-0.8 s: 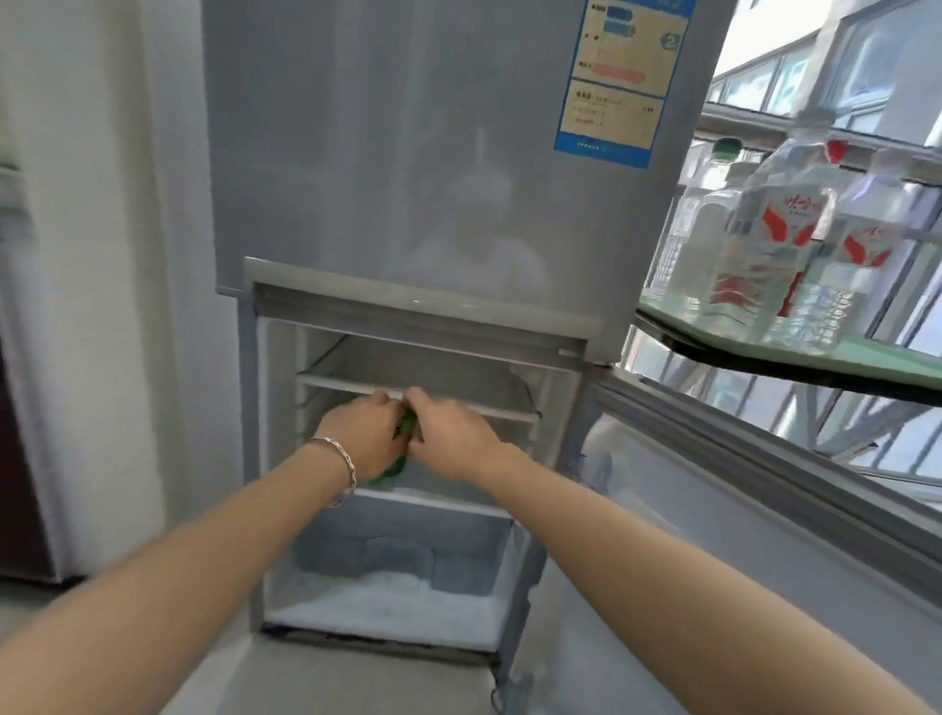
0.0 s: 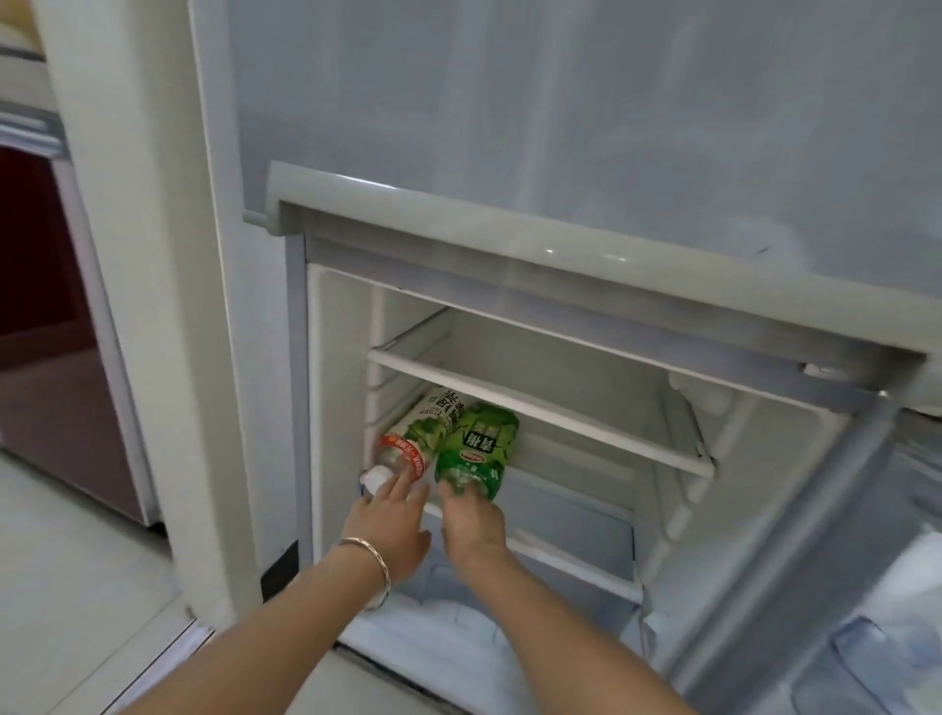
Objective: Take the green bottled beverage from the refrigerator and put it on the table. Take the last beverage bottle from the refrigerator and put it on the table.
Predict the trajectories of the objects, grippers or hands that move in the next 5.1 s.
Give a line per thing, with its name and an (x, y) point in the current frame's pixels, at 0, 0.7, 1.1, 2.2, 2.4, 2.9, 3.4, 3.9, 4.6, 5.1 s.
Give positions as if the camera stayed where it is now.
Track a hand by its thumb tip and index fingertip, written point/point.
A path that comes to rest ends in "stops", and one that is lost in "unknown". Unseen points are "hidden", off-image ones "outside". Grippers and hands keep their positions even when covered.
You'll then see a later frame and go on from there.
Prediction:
green plum tea bottle: (477, 448) (543, 498) (931, 253) outside hidden outside stops
pale drink bottle with red label and white cap: (417, 435) (417, 435) (417, 435) (417, 435) (417, 435) (417, 435) (424, 430) (429, 438) (498, 552) hidden
left hand: (430, 527)/(429, 471) (563, 519)/(545, 407) unknown
right hand: (460, 517)/(450, 487) (593, 484)/(580, 418) outside/(914, 254) outside unknown

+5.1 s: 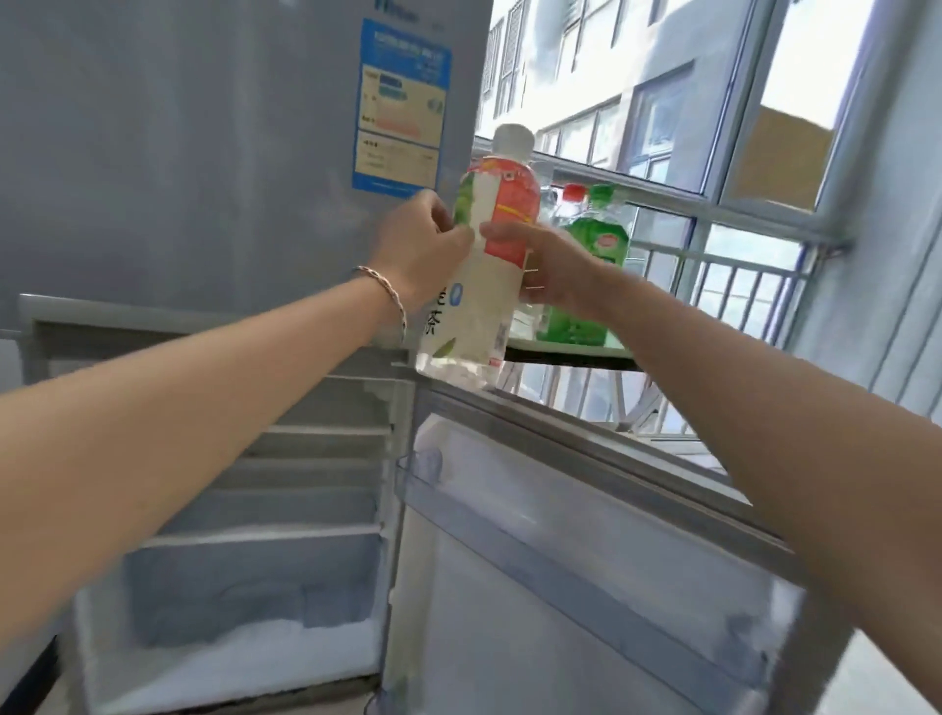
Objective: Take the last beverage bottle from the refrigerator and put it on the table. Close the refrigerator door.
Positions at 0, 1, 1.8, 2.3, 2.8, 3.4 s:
pale drink bottle with red label and white cap: (480, 262) (646, 262) (635, 263) stops
gray lower refrigerator door: (603, 575) (603, 575) (603, 614) (479, 635) (228, 603) (261, 545)
left hand: (465, 226)/(452, 227) (639, 336)/(639, 299) (557, 416)/(548, 427) (474, 430)/(463, 444) (253, 413)/(288, 400) (242, 453)/(222, 356)
right hand: (477, 239)/(483, 243) (632, 252)/(647, 254) (564, 423)/(542, 419) (476, 438)/(462, 434) (270, 440)/(305, 391) (239, 468)/(269, 395)

